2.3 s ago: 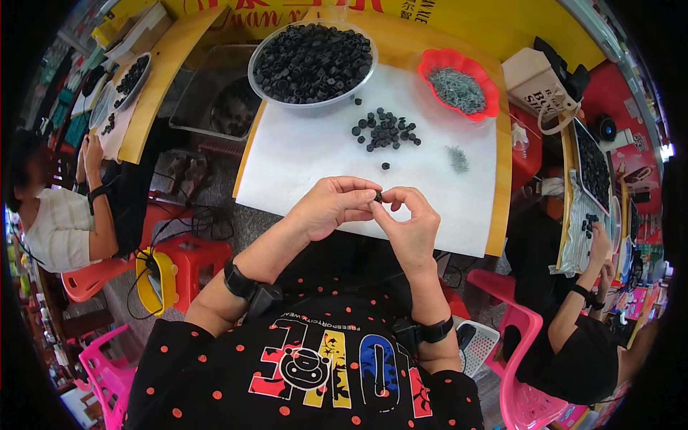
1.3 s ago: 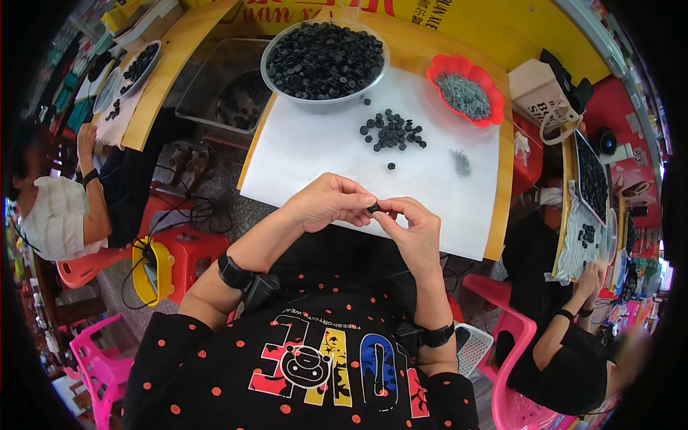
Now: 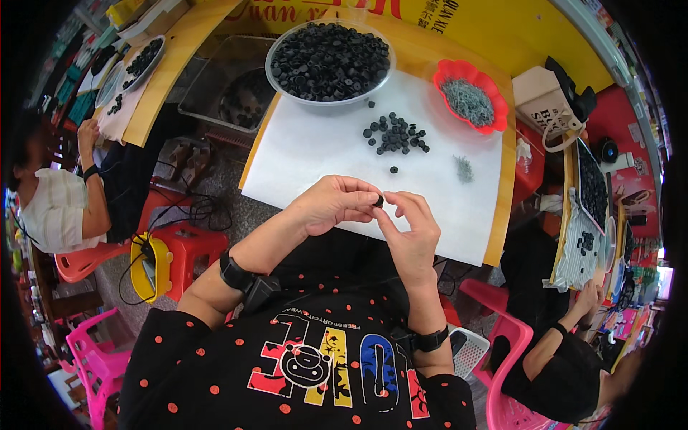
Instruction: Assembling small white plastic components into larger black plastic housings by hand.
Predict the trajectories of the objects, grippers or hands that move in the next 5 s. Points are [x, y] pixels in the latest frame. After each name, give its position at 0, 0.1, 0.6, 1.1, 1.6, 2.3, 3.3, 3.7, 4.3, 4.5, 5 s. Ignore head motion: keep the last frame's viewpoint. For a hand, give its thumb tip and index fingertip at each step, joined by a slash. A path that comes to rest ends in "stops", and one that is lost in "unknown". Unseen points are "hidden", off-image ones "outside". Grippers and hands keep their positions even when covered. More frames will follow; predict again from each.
black round plastic housing assembly: [378, 201] [379, 203] [376, 213] [375, 211] [374, 210] [376, 214] [377, 222] [378, 223] [380, 213] stops
left hand: [370, 191]/[378, 192] [371, 192]/[379, 194] [372, 198]/[378, 206] [370, 202]/[377, 203] [368, 201]/[378, 201] [370, 204]/[381, 198] [373, 213]/[387, 199] [370, 216]/[386, 199] [372, 203]/[384, 193] stops
right hand: [378, 209]/[388, 194] [376, 209]/[385, 195] [376, 217]/[385, 207] [375, 219]/[384, 210] [378, 218]/[385, 208] [373, 222]/[382, 202] [370, 231]/[380, 215] [373, 228]/[381, 214] [377, 223]/[384, 204] [377, 222]/[385, 202] [382, 218]/[391, 202]

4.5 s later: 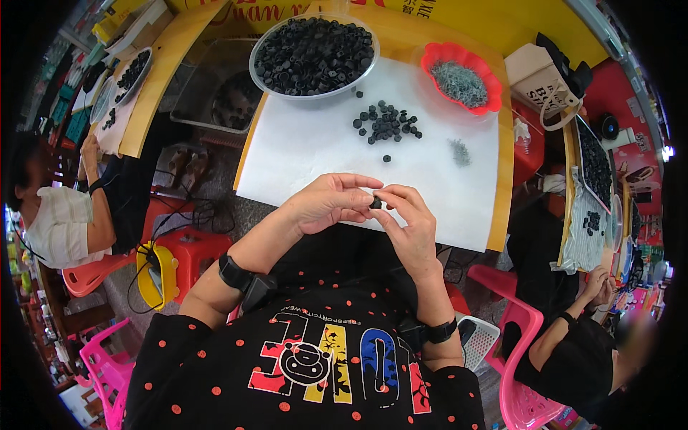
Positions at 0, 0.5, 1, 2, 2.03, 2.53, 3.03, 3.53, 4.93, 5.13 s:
black round plastic housing assembly: [375, 202] [377, 201] [384, 198] [377, 184] [376, 184] [377, 198] [375, 198] [369, 180] [376, 185] [380, 188]
left hand: [367, 193]/[379, 184] [368, 192]/[378, 191] [375, 192]/[383, 188] [369, 180]/[377, 175] [368, 180]/[377, 174] [369, 190]/[379, 171] [366, 187]/[378, 175] [356, 174]/[368, 163] [365, 177]/[378, 178] [369, 189]/[382, 178]
right hand: [372, 213]/[379, 192] [377, 208]/[384, 191] [382, 205]/[390, 190] [377, 191]/[384, 178] [378, 192]/[384, 179] [373, 205]/[376, 187] [370, 202]/[374, 186] [365, 200]/[378, 174] [378, 192]/[385, 179] [382, 196]/[386, 183]

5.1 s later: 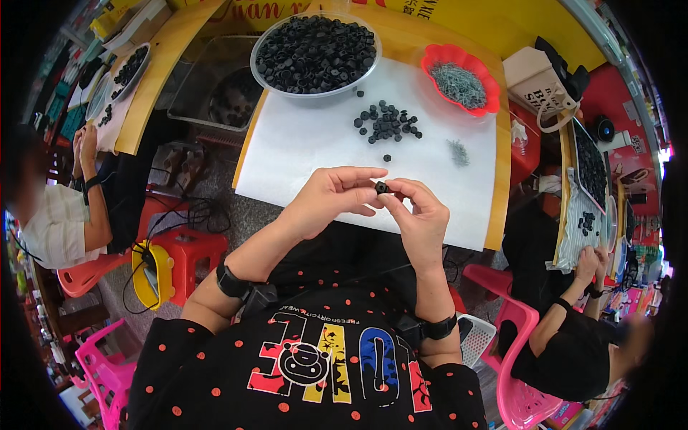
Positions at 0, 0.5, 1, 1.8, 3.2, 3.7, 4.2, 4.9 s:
black round plastic cap: [387, 158] [387, 158] [387, 158] [387, 158] [387, 158] [387, 158] [416, 163] [460, 192]
left hand: [370, 188]/[383, 178] [366, 204]/[382, 183] [368, 208]/[383, 184] [371, 204]/[385, 185] [37, 292]/[29, 284] unknown
right hand: [384, 195]/[388, 182] [383, 206]/[389, 188] [384, 206]/[387, 188] [386, 203]/[388, 185] [411, 190]/[414, 178] [391, 174]/[395, 162] [407, 166]/[410, 158] [448, 195]/[455, 189]

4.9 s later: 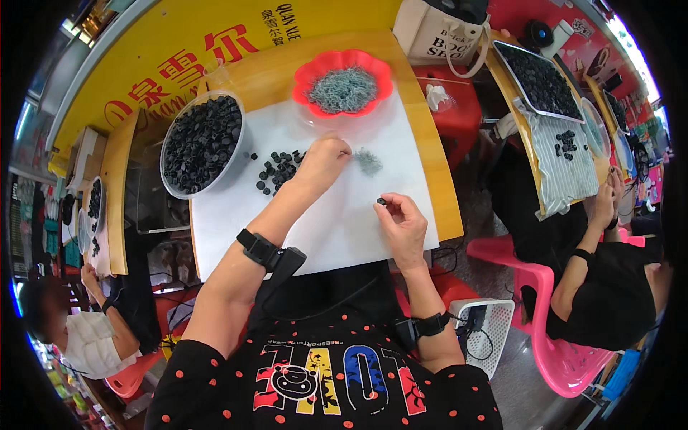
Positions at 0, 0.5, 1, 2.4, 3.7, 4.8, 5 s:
black round plastic cap: [382, 201] [365, 212] [337, 255] [319, 250] [326, 231] [335, 224] [335, 224]
small thin pale pin: hidden [334, 195] [332, 254] hidden [333, 222] hidden hidden
left hand: [344, 155]/[346, 150] [323, 199]/[325, 194] [323, 255]/[328, 244] [316, 241]/[322, 244] [275, 199]/[280, 192] [291, 178]/[294, 171] [285, 177]/[288, 167]
right hand: [377, 206]/[383, 197] [366, 216]/[365, 199] [344, 255]/[343, 236] [332, 251]/[330, 236] [337, 231]/[338, 218] [340, 224]/[341, 212] [340, 226]/[342, 212]

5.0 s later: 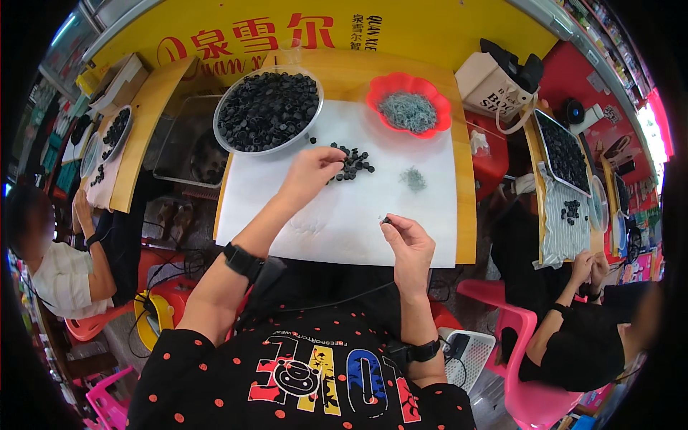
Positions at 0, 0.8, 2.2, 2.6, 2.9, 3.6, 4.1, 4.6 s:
black round plastic cap: [386, 220] [364, 221] [354, 222] [347, 232] [355, 227] [354, 227] [350, 231] [349, 233]
small thin pale pin: hidden [357, 221] [347, 220] [340, 231] [349, 224] [348, 224] [344, 230] hidden
black round plastic housing: hidden [331, 211] [327, 214] [329, 217] [327, 219] [337, 221] [337, 226] [332, 226]
left hand: [339, 167]/[343, 160] [329, 214]/[338, 198] [320, 215]/[325, 204] [319, 216]/[329, 208] [320, 216]/[325, 209] [325, 217]/[334, 211] [325, 221]/[334, 215] [321, 218]/[331, 219]
right hand: [383, 225]/[387, 214] [361, 227]/[363, 215] [353, 228]/[358, 218] [345, 238]/[349, 223] [351, 232]/[357, 221] [352, 234]/[359, 223] [348, 238]/[355, 227] [347, 239]/[355, 229]

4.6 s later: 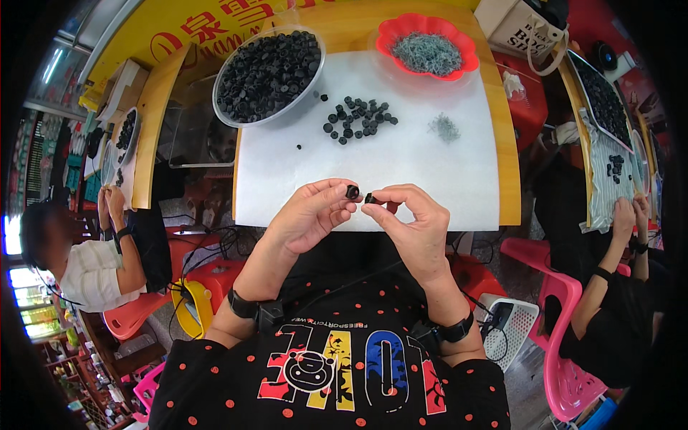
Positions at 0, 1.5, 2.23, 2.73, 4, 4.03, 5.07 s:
black round plastic cap: [370, 199] [362, 202] [361, 205] [361, 214] [357, 228] [357, 228] [360, 223]
black round plastic housing: [351, 191] [354, 199] [356, 203] [358, 210] [356, 224] [356, 224] [359, 219]
left hand: [338, 184]/[351, 184] [341, 186]/[355, 190] [344, 196]/[357, 190] [348, 205]/[360, 192] [349, 222]/[359, 194] [349, 223]/[360, 193] [353, 216]/[363, 199]
right hand: [368, 206]/[377, 193] [362, 207]/[368, 195] [356, 213]/[366, 199] [352, 225]/[358, 199] [350, 239]/[351, 215] [349, 238]/[352, 215] [357, 233]/[358, 214]

